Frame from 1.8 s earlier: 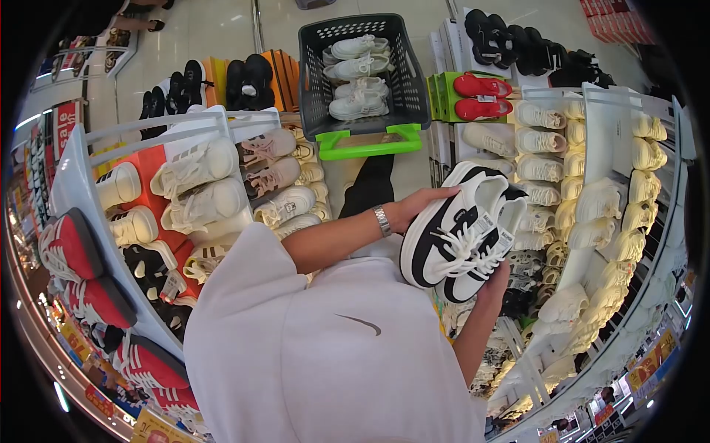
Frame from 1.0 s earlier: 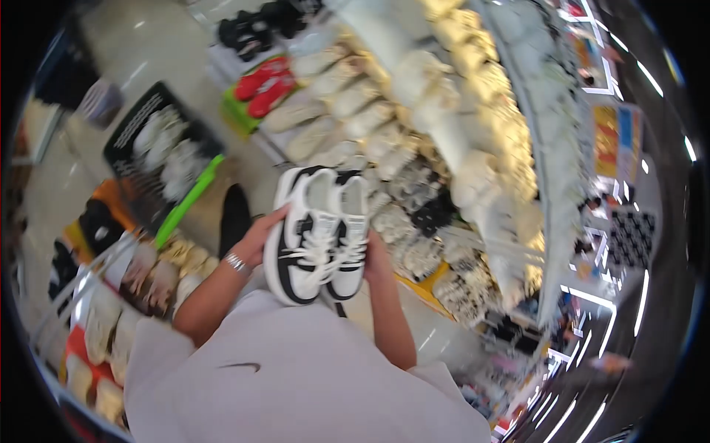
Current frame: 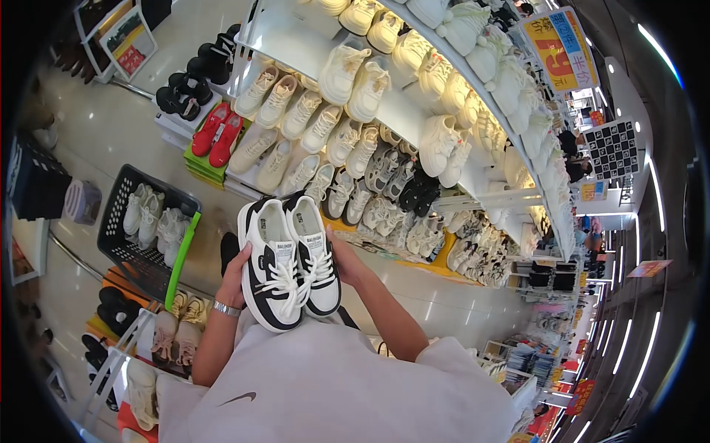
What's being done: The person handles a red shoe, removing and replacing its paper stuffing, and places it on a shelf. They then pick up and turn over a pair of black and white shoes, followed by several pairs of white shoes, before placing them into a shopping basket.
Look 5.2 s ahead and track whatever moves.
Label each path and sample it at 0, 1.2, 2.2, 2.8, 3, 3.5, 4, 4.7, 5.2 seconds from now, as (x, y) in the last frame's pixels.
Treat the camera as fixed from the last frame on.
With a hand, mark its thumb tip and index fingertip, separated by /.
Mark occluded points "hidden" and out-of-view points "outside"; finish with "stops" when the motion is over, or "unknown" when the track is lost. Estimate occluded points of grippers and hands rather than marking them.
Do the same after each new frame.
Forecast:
black and white sneaker: (270, 264) (266, 258) (325, 273) (320, 278) (326, 278) (312, 255) (281, 249) (257, 188) (268, 62)
black and white sneaker: (314, 255) (322, 252) (373, 252) (355, 231) (350, 226) (352, 244) (324, 256) (299, 190) (304, 68)
left hand: (248, 243)/(265, 242) (236, 235)/(263, 223) (315, 315)/(314, 247) (324, 311)/(317, 276) (329, 307)/(320, 270) (295, 226)/(312, 221) (263, 216)/(285, 217) (241, 159)/(257, 161) (266, 29)/(271, 43)
right hand: (324, 227)/(304, 233) (357, 238)/(345, 220) (392, 250)/(372, 227) (388, 226)/(357, 210) (376, 219)/(356, 214) (382, 215)/(355, 219) (362, 240)/(362, 227) (298, 186)/(313, 162) (302, 51)/(324, 50)

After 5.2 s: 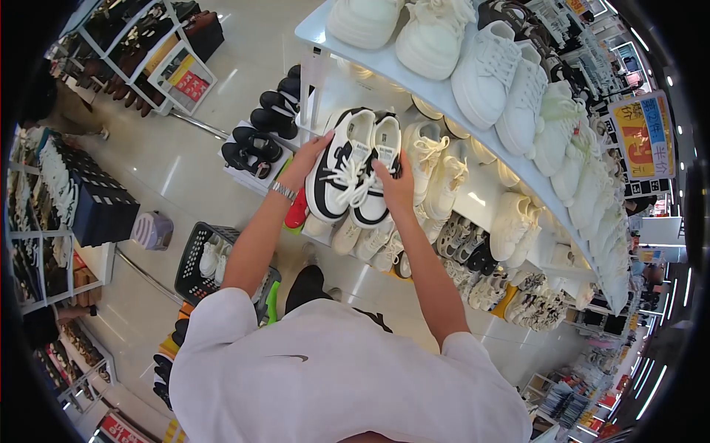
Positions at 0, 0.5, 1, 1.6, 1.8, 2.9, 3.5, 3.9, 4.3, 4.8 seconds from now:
black and white sneaker: (338, 166) (338, 152) (342, 140) (345, 125) stops
black and white sneaker: (378, 172) (376, 156) (378, 146) (376, 141) stops
dark shopping basket with green handle: (222, 268) (222, 268) (222, 268) (222, 268) (222, 268) (226, 280) (241, 285) (258, 297) (264, 306) (289, 310)
left hand: (330, 133)/(338, 142) (316, 150)/(326, 143) (313, 137)/(324, 140) (325, 139)/(328, 142) (327, 139)/(328, 142) (271, 311)/(276, 330) (302, 334)/(290, 337) (327, 340)/(317, 342) (337, 337)/(328, 342) (367, 341)/(357, 347)
right hand: (375, 164)/(399, 149) (375, 144)/(392, 136) (383, 133)/(396, 131) (375, 132)/(390, 129) (378, 128)/(390, 123) (351, 283)/(357, 277) (413, 316)/(413, 317) (409, 353)/(408, 356) (413, 318)/(410, 316) (438, 309)/(437, 310)

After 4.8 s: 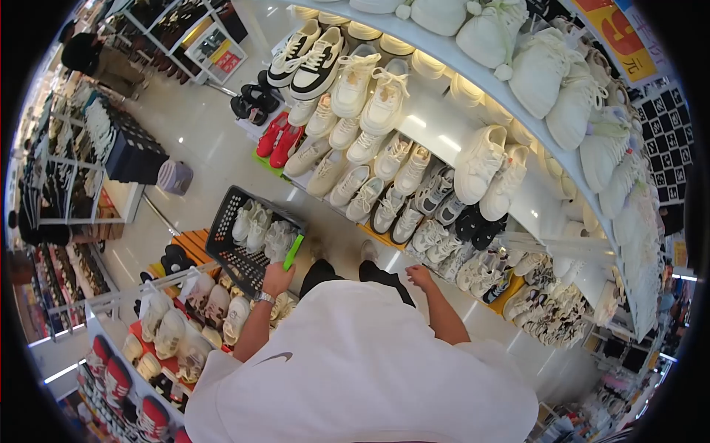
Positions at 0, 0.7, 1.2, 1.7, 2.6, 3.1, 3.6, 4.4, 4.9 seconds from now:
dark shopping basket with green handle: (255, 241) (289, 265) (284, 270) (296, 262) stops
pair of white sneakers with yellow plush heels: (252, 226) (252, 226) (252, 226) (252, 226) (252, 226) (252, 226) (241, 247) (253, 240) (253, 242)
white sneaker with pink bow: (275, 237) (275, 237) (275, 237) (275, 237) (275, 237) (253, 260) (257, 259) (273, 233) (273, 234)
white sneaker with pink bow: (286, 246) (286, 246) (286, 246) (286, 246) (286, 246) (303, 273) (307, 268) (314, 267) (315, 267)
left hand: (294, 266)/(286, 273) (348, 305)/(339, 304) (311, 296)/(312, 303) (304, 283)/(303, 284) (308, 257)/(306, 253) (304, 260)/(303, 257) (286, 228)/(283, 225) (273, 268)/(273, 261) (278, 270)/(278, 261)
right hand: (405, 270)/(405, 272) (387, 245)/(389, 245) (346, 254)/(350, 253) (308, 275)/(312, 272) (312, 253)/(311, 250) (308, 257)/(307, 253) (311, 260)/(312, 255) stops

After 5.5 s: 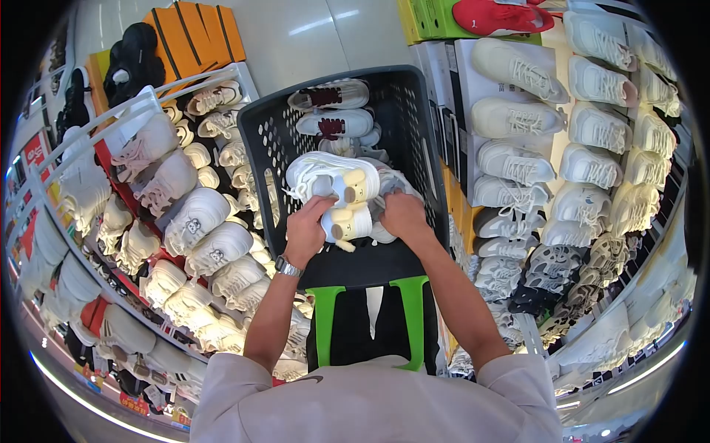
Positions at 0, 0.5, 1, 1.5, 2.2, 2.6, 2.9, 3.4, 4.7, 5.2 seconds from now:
pair of white sneakers with yellow plush heels: (334, 193) (331, 228) (326, 243) (321, 254) (322, 241) (321, 226) (318, 218) (314, 219) (322, 184) (336, 124)
white sneaker with pink bow: (394, 186) (392, 203) hidden hidden hidden hidden hidden hidden hidden (382, 164)
white sneaker with pink bow: (382, 227) (388, 252) hidden hidden hidden hidden hidden hidden hidden (359, 187)
left hand: (323, 213)/(335, 200) (317, 257)/(328, 246) (315, 274)/(322, 264) (317, 281)/(323, 273) (318, 277)/(322, 264) (323, 261)/(324, 246) (323, 255)/(325, 239) (321, 256)/(321, 239) (314, 203)/(320, 187) (360, 127)/(358, 121)
right hand: (385, 214)/(390, 205) (391, 238)/(399, 227) (388, 257)/(401, 249) (384, 260)/(397, 249) (380, 188)/(384, 184) (366, 172)/(376, 166) (333, 144)/(336, 120) (324, 131)/(330, 122) (365, 188)/(370, 169) (378, 179)/(380, 176)

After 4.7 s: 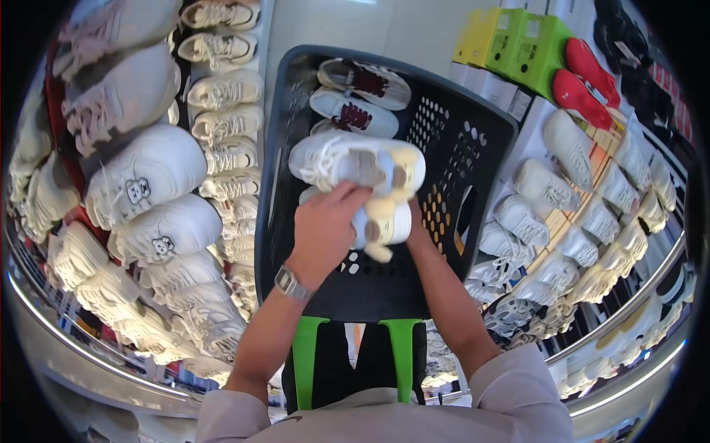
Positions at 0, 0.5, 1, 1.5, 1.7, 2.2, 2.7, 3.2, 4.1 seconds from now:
pair of white sneakers with yellow plush heels: (358, 185) (370, 110) (375, 108) (386, 106) stops
white sneaker with pink bow: hidden (393, 173) (413, 222) (481, 342) (496, 393) outside outside outside outside
white sneaker with pink bow: hidden (359, 190) (378, 259) (429, 389) (440, 434) outside outside (442, 438) outside
left hand: (349, 210)/(368, 193) (403, 127)/(403, 120) (403, 129)/(410, 117) (406, 248)/(403, 237) (479, 398)/(486, 369) outside/(511, 440) outside outside outside
right hand: (379, 198)/(383, 176) (386, 189)/(387, 187) (414, 263)/(412, 257) (467, 397)/(472, 388) (477, 433)/(481, 426) outside outside (452, 442)/(459, 425) outside

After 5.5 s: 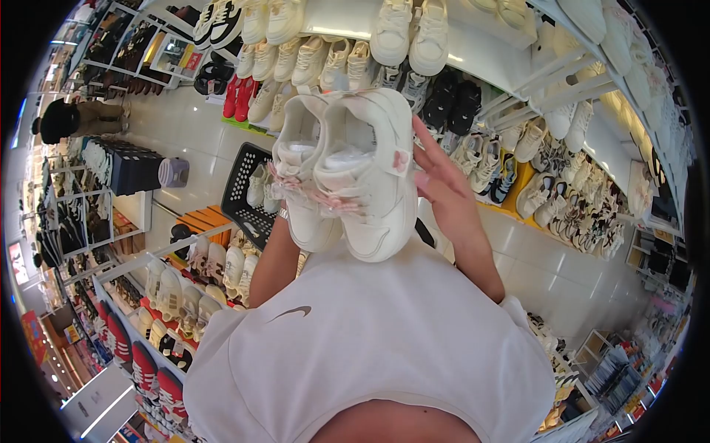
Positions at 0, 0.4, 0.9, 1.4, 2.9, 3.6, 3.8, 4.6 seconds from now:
white sneaker with pink bow: (305, 172) (348, 163) (369, 169) (373, 201) (343, 177) (347, 183) (342, 183) (352, 140)
white sneaker with pink bow: (372, 175) (411, 156) (430, 148) (438, 175) (403, 177) (400, 181) (396, 181) (460, 164)
left hand: (278, 148)/(313, 143) (313, 130)/(339, 118) (339, 153)/(349, 133) (342, 226)/(359, 162) (329, 143)/(355, 137) (313, 165)/(333, 157) (326, 172)/(343, 168) (335, 124)/(389, 105)
right hand: (417, 174)/(415, 124) (445, 136)/(417, 123) (466, 143)/(433, 125) (442, 173)/(428, 123) (418, 144)/(398, 139) (434, 144)/(399, 142) (446, 153)/(403, 149) (501, 159)/(444, 127)

